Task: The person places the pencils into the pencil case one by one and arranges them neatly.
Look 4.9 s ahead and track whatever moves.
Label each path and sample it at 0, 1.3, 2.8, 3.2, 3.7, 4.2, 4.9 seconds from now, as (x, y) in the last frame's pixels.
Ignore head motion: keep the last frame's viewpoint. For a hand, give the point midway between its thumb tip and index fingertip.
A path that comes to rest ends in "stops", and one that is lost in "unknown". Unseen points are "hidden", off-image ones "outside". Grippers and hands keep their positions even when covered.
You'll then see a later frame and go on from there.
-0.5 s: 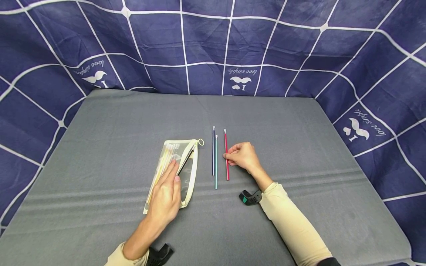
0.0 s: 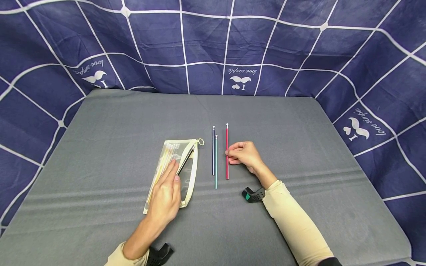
red pencil: (227, 151) (205, 159) (185, 169) hidden hidden hidden hidden
right hand: (224, 154) (201, 162) (180, 174) (180, 174) (184, 170) (193, 165) (209, 159)

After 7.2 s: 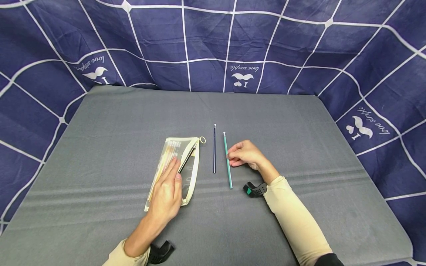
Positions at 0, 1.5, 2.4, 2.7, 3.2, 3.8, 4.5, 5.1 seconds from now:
teal pencil: (228, 160) (208, 158) (193, 166) (192, 165) (188, 168) hidden hidden hidden
right hand: (225, 158) (208, 155) (191, 167) (189, 167) (186, 168) (181, 170) (185, 166) (202, 152)

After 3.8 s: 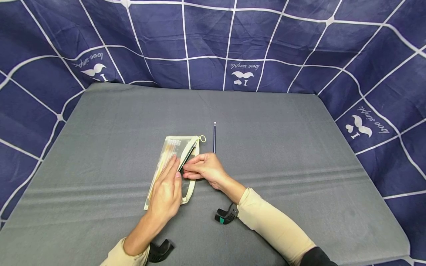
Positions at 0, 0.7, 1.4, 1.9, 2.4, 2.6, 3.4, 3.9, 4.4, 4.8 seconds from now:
right hand: (181, 168) (184, 164) (202, 150) (211, 145) (210, 146) (211, 146) stops

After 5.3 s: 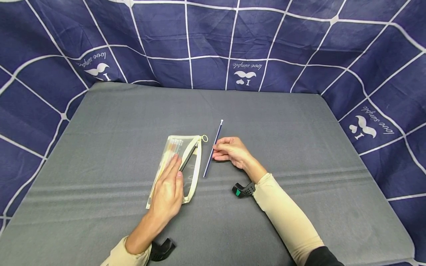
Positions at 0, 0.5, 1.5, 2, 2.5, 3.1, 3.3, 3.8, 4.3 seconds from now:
dark blue pencil: (213, 149) (207, 153) (194, 163) (189, 165) hidden hidden hidden hidden hidden
right hand: (212, 148) (205, 152) (192, 163) (185, 169) (186, 163) (227, 136) (235, 142) (250, 156) (246, 158)

